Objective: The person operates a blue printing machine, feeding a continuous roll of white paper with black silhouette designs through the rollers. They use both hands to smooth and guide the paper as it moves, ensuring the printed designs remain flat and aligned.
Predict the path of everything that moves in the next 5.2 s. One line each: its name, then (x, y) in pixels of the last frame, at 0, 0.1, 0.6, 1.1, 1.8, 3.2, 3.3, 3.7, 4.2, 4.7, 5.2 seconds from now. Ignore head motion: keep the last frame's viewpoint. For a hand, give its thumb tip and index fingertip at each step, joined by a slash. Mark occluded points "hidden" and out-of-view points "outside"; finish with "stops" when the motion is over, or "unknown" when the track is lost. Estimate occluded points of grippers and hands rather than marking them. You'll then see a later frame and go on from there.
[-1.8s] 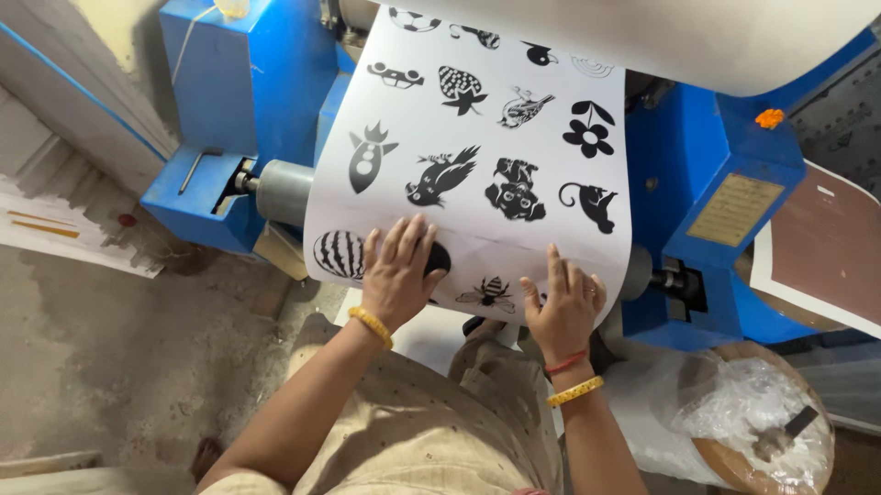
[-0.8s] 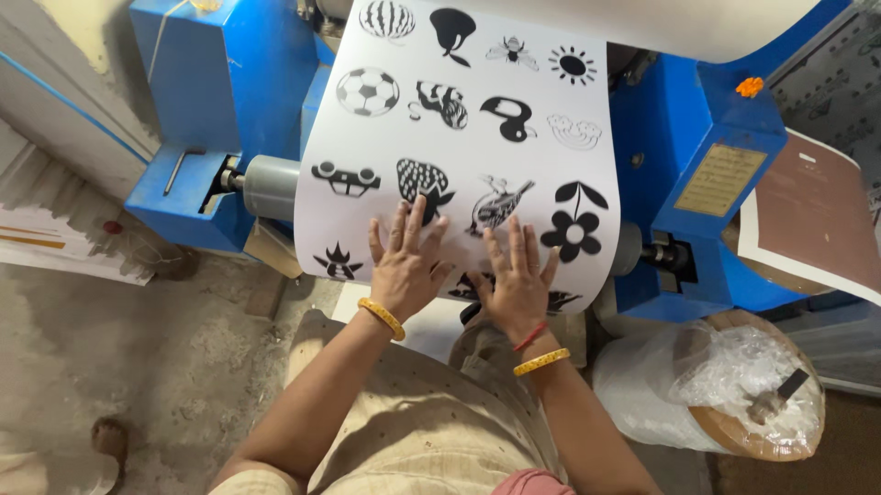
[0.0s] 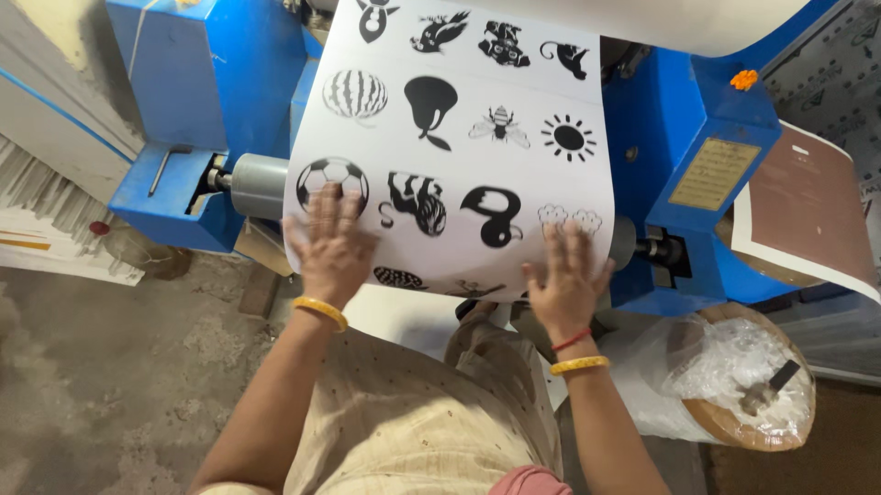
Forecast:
left hand: (377, 238)/(354, 194) (373, 229)/(339, 188) (378, 226)/(357, 183) (421, 256)/(416, 212) (367, 248)/(348, 213) (384, 243)/(359, 210) (422, 259)/(408, 217) (357, 238)/(331, 206) (378, 251)/(360, 212) (423, 269)/(419, 233) (438, 272)/(435, 234)
right hand: (525, 266)/(551, 229) (536, 257)/(580, 223) (521, 254)/(553, 216) (492, 274)/(514, 232) (517, 271)/(541, 237) (533, 262)/(568, 232) (498, 273)/(524, 236) (549, 263)/(584, 237) (528, 273)/(555, 236) (491, 277)/(508, 240) (473, 278)/(492, 238)

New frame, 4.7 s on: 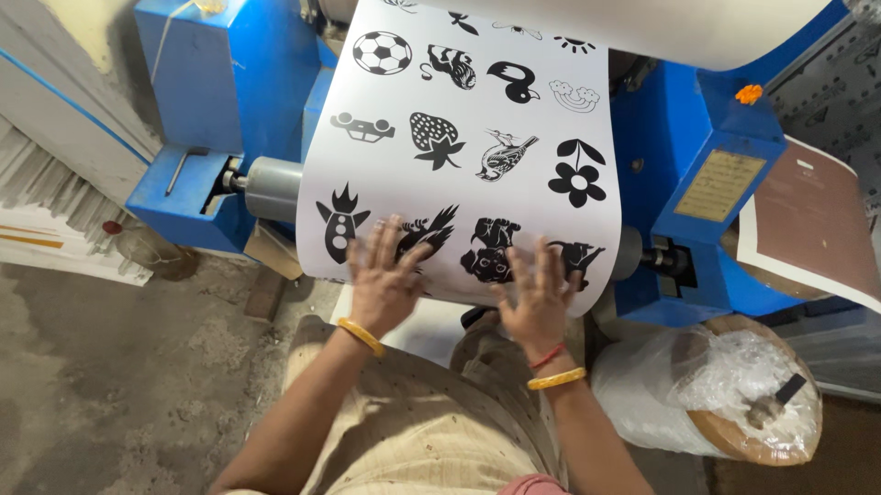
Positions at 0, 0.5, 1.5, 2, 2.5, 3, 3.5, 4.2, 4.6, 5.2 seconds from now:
white paper roll with black silhouette prints: (463, 162) (462, 161) (460, 175) (443, 202) (424, 197) (456, 170) (465, 167) (444, 154) (450, 155) (452, 150)
left hand: (425, 278)/(422, 242) (440, 282)/(438, 244) (363, 263)/(330, 224) (397, 270)/(362, 229) (378, 253)/(342, 212) (376, 251)/(348, 209) (376, 200)/(340, 157) (459, 174)/(443, 146) (437, 199)/(431, 170) (440, 200)/(422, 156)
right hand: (493, 288)/(511, 250) (475, 288)/(495, 249) (555, 282)/(604, 256) (464, 253)/(506, 219) (463, 265)/(498, 227) (535, 296)/(571, 262) (568, 248)/(599, 216) (485, 191)/(501, 167) (467, 205)/(485, 186) (466, 186)/(488, 152)

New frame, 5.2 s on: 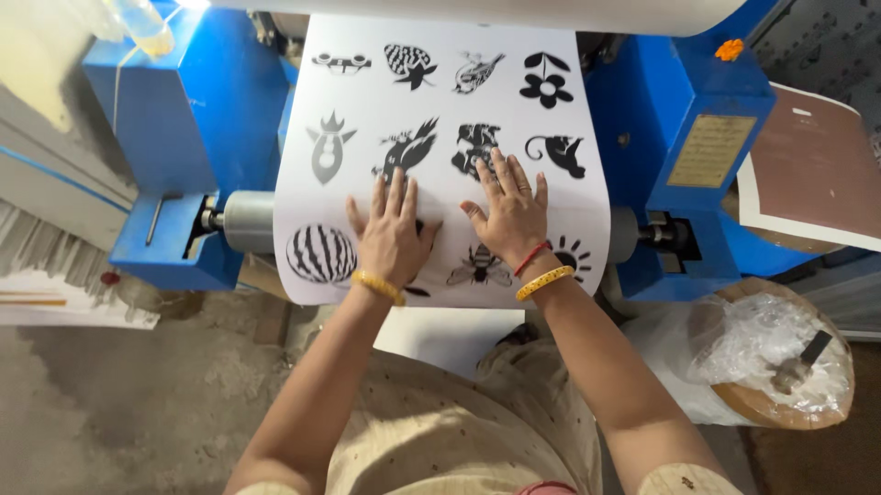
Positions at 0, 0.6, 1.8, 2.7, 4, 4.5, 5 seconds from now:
white paper roll with black silhouette prints: (440, 168) (444, 173) (443, 180) (444, 175) (440, 181) (438, 186) (441, 176)
left hand: (435, 224)/(409, 180) (434, 216)/(406, 172) (439, 264)/(417, 219) (443, 213)/(420, 172) (445, 215)/(420, 171) (444, 256)/(422, 208) (436, 330)/(419, 282)
right hand: (461, 205)/(480, 164) (459, 276)/(481, 232) (461, 246)/(482, 207) (462, 276)/(482, 235) (464, 303)/(488, 258) (475, 297)/(495, 257) (463, 198)/(485, 159)

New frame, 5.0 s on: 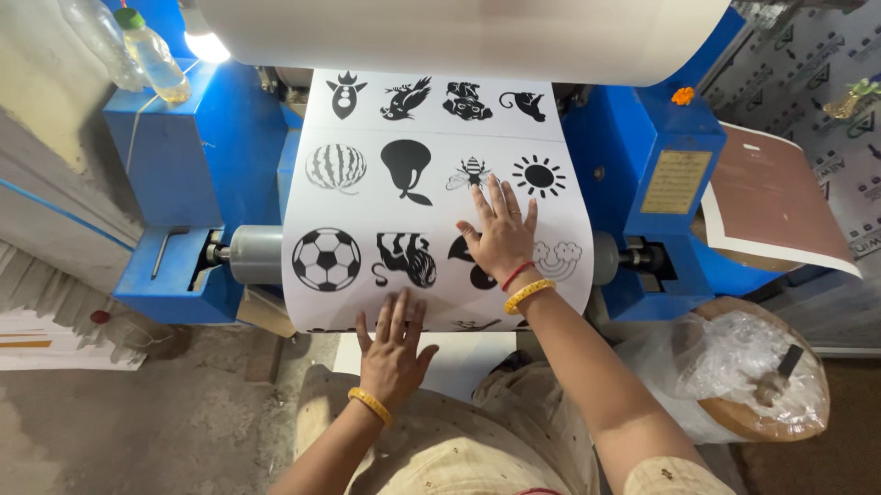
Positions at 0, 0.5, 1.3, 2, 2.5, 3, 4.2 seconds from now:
left hand: (435, 347)/(419, 300) (435, 326)/(421, 291) (425, 293)/(408, 251) (418, 301)/(409, 274) (420, 252)/(399, 212) (411, 324)/(394, 284) (427, 301)/(411, 260)
right hand: (458, 223)/(476, 189) (459, 272)/(478, 231) (481, 261)/(500, 224) (472, 292)/(494, 246) (485, 317)/(498, 282) (474, 237)/(492, 201) (478, 276)/(498, 237)

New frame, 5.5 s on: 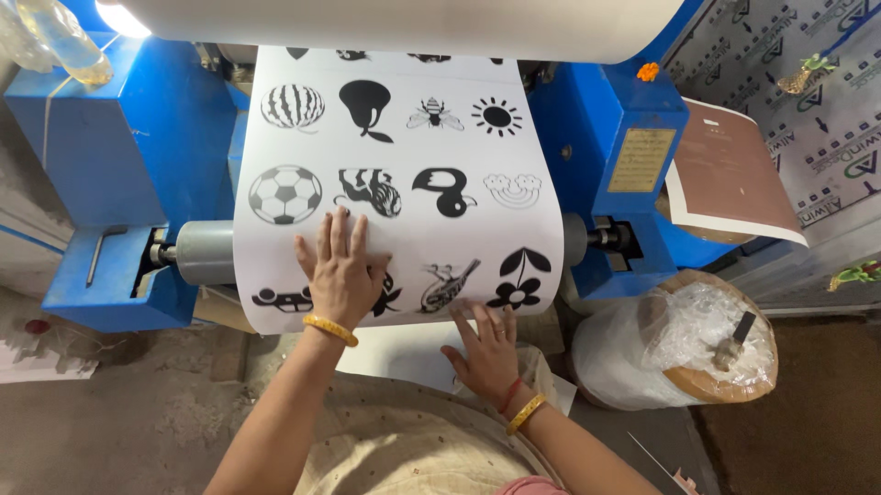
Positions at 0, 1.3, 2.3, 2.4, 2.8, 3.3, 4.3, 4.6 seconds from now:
left hand: (384, 258)/(360, 217) (393, 265)/(374, 230) (381, 344)/(368, 307) (382, 324)/(367, 288) (397, 269)/(373, 229) (386, 337)/(376, 298) (386, 300)/(371, 258) (378, 343)/(372, 301)
right hand: (443, 344)/(455, 304) (438, 325)/(449, 287) (429, 272)/(445, 229) (431, 289)/(446, 244) (439, 337)/(450, 297) (438, 252)/(455, 210) (448, 296)/(463, 258) (436, 249)/(453, 207)

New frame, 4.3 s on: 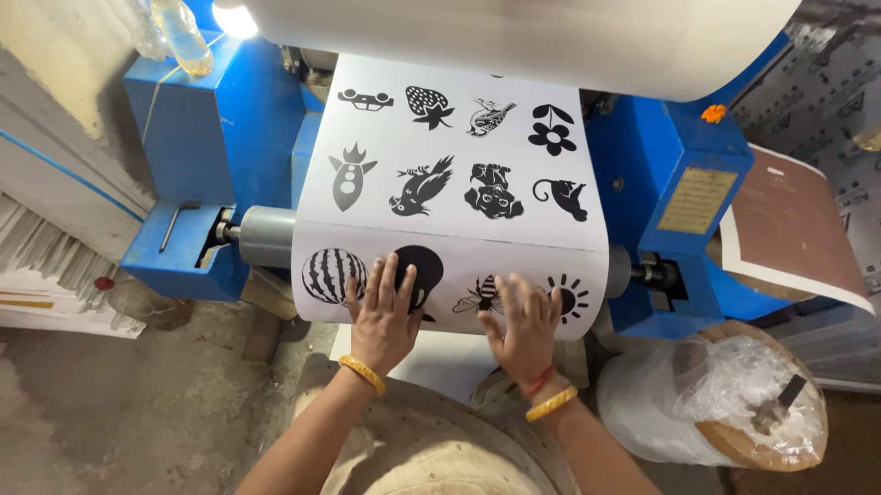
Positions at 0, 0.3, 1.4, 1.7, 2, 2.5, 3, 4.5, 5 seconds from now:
left hand: (420, 308)/(411, 266) (406, 349)/(406, 306) (423, 302)/(414, 261) (407, 342)/(408, 302) (401, 359)/(399, 324) (430, 280)/(418, 235) (414, 331)/(412, 288) (414, 352)/(416, 306) (421, 353)/(423, 318)
right hand: (480, 313)/(500, 277) (474, 265)/(496, 226) (484, 297)/(501, 263) (476, 259)/(497, 221) (472, 284)/(489, 246) (473, 346)/(487, 310) (489, 287)/(512, 249) (489, 277)/(515, 237) (482, 318)/(496, 279)

